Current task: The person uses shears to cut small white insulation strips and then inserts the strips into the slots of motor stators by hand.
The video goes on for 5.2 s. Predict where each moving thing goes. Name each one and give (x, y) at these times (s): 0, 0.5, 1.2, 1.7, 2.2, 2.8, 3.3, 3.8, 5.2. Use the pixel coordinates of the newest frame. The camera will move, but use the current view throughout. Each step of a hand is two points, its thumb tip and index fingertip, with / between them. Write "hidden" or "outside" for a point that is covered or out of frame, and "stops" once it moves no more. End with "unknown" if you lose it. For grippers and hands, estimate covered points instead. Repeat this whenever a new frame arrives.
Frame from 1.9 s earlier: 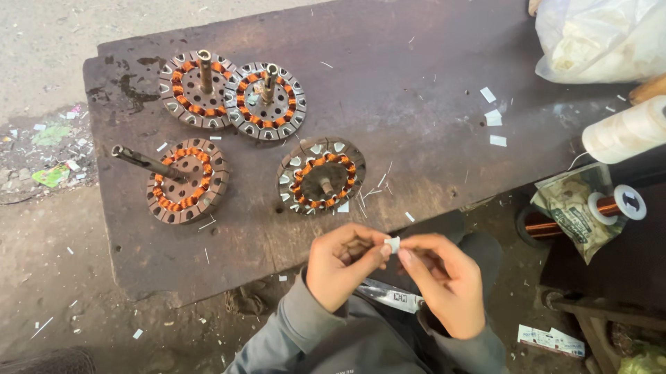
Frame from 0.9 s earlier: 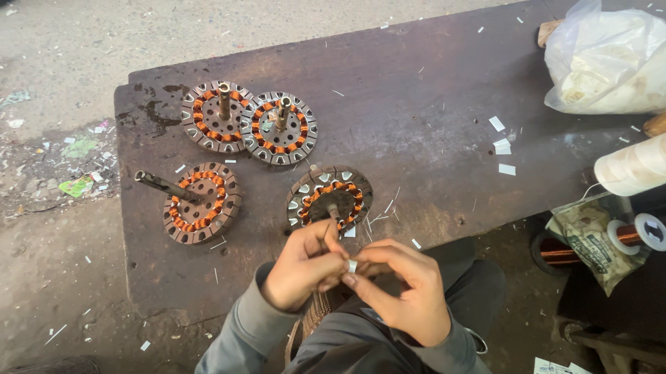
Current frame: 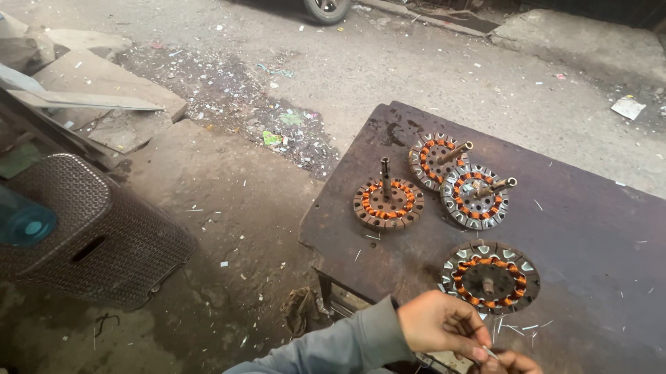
small white insulation strip: (489, 353) (489, 344) (485, 325) (528, 329) (499, 296) (522, 320) (554, 354) (533, 300) outside
left hand: (477, 353)/(481, 347) (487, 346)/(497, 340) (485, 339)/(492, 323) (516, 329)/(523, 317) (487, 288)/(490, 275) (517, 332)/(531, 302) (544, 362)/(558, 339) (532, 315)/(524, 286) (561, 373)/(564, 353)
right hand: (486, 355)/(493, 357) outside outside outside (421, 373)/(434, 372) outside outside outside outside

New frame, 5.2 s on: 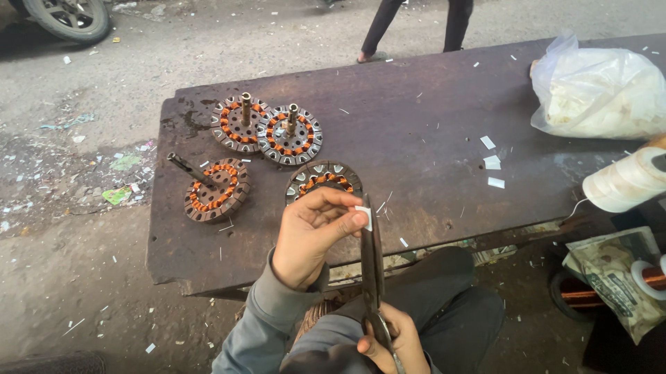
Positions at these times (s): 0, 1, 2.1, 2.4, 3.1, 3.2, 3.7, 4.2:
large metal shears: (373, 296) (396, 277) (415, 178) (415, 178) (415, 191) (414, 208) (366, 314) (373, 302)
small white insulation strip: (363, 217) (340, 192) (383, 219) (379, 223) (332, 223) (335, 226) (363, 214) (366, 205)
left hand: (357, 220)/(356, 203) (326, 201)/(326, 189) (369, 225)/(375, 213) (365, 233)/(369, 222) (337, 232)/(333, 215) (339, 236)/(339, 218) (355, 212)/(357, 198) (364, 214)/(358, 186)
right hand: (355, 345)/(367, 328) (367, 293)/(390, 300) (393, 231)/(394, 217) (391, 227)/(393, 217) (413, 244)/(427, 220) (407, 257)/(422, 239) outside/(355, 332) (381, 359)/(359, 323)

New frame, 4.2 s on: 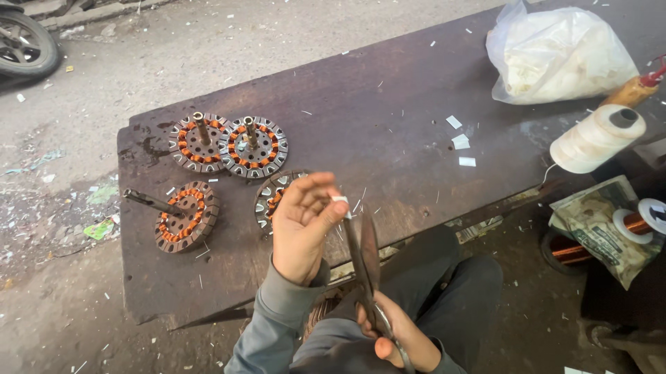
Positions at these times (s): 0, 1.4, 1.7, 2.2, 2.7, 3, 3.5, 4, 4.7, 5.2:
large metal shears: (368, 296) (370, 286) (370, 287) (377, 288) (384, 289) (393, 232) (374, 182) stops
small white insulation strip: (340, 203) (354, 192) (349, 196) (369, 208) (365, 214) (331, 196) (355, 204) (371, 211) (353, 223) (320, 252)
left hand: (340, 212)/(329, 185) (348, 198)/(346, 183) (348, 203)/(341, 187) (365, 212)/(358, 196) (360, 220)/(354, 203) (321, 201)/(315, 188) (346, 212)/(346, 200) (359, 217)/(359, 209) (347, 231)/(345, 231) (314, 255)/(303, 248)
right hand: (383, 351)/(360, 318) (360, 328)/(363, 308) (370, 339)/(363, 312) (380, 338)/(366, 308) (369, 330)/(382, 322) (379, 258)/(405, 264) (381, 209)/(380, 202) (377, 212)/(377, 206) (359, 219)/(357, 218) (317, 258)/(319, 241)

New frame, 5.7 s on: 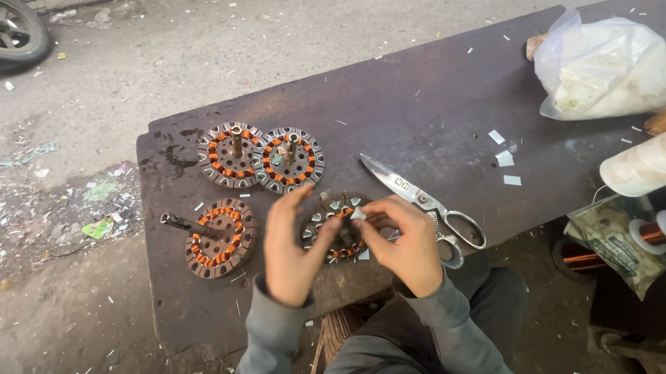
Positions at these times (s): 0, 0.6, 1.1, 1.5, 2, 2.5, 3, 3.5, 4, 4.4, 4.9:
large metal shears: (423, 198) (423, 198) (423, 198) (423, 198) (423, 198) (423, 198) (423, 198) (429, 195) (435, 227) (429, 314) (420, 288)
dark motor stator with copper windings: (338, 225) (333, 230) (330, 228) (331, 226) (334, 232) (360, 268) (343, 234) (335, 227) stops
small white insulation strip: (358, 214) (342, 204) (340, 200) (333, 200) (335, 213) (365, 262) hidden hidden hidden hidden hidden
small white insulation strip: (512, 180) (512, 180) (512, 180) (512, 180) (512, 180) (512, 180) (512, 180) (512, 180) (484, 200) (461, 216) (431, 237)
left hand: (334, 219)/(310, 186) (330, 229)/(307, 211) (325, 227)/(301, 208) (328, 210)/(316, 191) (328, 219)/(319, 206) (361, 279)/(349, 260) (342, 220)/(332, 204) (434, 255)/(438, 231) (529, 232)/(528, 198) (570, 266)/(582, 261) (443, 248)/(439, 233)
right hand: (361, 222)/(363, 210) (346, 203)/(352, 202) (333, 211)/(346, 198) (340, 204)/(340, 187) (342, 218)/(343, 201) (375, 275)/(379, 253) (364, 233)/(370, 203) (459, 234)/(465, 216) (457, 285)/(474, 271) (421, 336)/(423, 339) (412, 322)/(422, 319)

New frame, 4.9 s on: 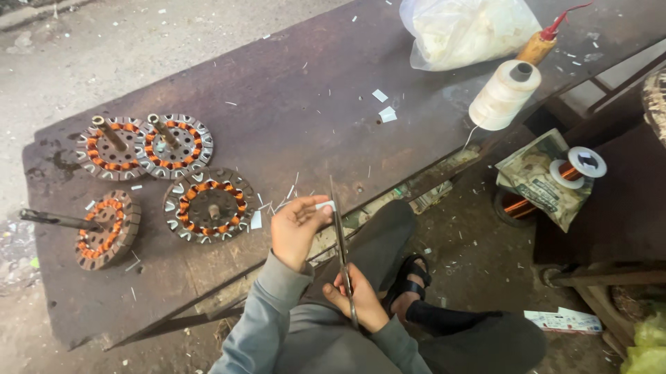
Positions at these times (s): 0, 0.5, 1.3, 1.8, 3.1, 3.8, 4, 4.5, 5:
large metal shears: (343, 260) (336, 242) (344, 248) (382, 216) (392, 231) (317, 260) (317, 261) (316, 261) (321, 254)
small white insulation strip: (325, 206) (320, 205) (329, 201) (336, 206) (335, 195) (281, 178) (281, 180) (268, 172) (286, 182)
left hand: (327, 212)/(325, 199) (318, 208)/(318, 198) (324, 206)/(324, 197) (328, 209)/(333, 199) (329, 202)/(329, 192) (277, 180)/(269, 166) (276, 183)/(270, 170) (264, 175)/(257, 160) (285, 190)/(276, 181)
right hand: (324, 289)/(338, 285) (318, 275)/(340, 260) (337, 264)/(348, 266) (351, 231)/(360, 229) (344, 263)/(361, 249) (294, 311)/(319, 288) (298, 301)/(321, 289) (301, 292)/(321, 296) (308, 286)/(318, 277)

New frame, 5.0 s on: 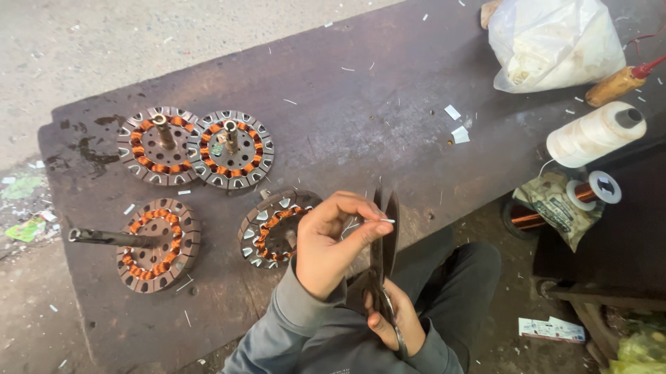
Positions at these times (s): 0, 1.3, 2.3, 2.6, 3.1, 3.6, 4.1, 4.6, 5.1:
large metal shears: (379, 280) (396, 302) (379, 181) stops
dark motor stator with copper windings: (282, 228) (282, 228) (282, 228) (282, 228) (282, 228) (282, 228) (281, 229) (266, 223) (268, 223)
small white insulation strip: (386, 220) (410, 237) (378, 223) (386, 236) (387, 280) (336, 329) (298, 200) (274, 196) (268, 200)
left hand: (381, 228)/(373, 217) (406, 242)/(401, 222) (369, 236)/(369, 220) (381, 247)/(381, 234) (379, 286)/(381, 283) (330, 322)/(328, 313) (285, 223)/(275, 187) (267, 214)/(245, 188) (261, 200)/(242, 191)
right hand: (371, 320)/(367, 302) (382, 327)/(392, 335) (399, 241)/(399, 224) (399, 249)/(396, 234) (395, 278)/(395, 273) (340, 338)/(345, 321) (297, 200)/(302, 199) (273, 210)/(284, 183) (276, 198)/(279, 185)

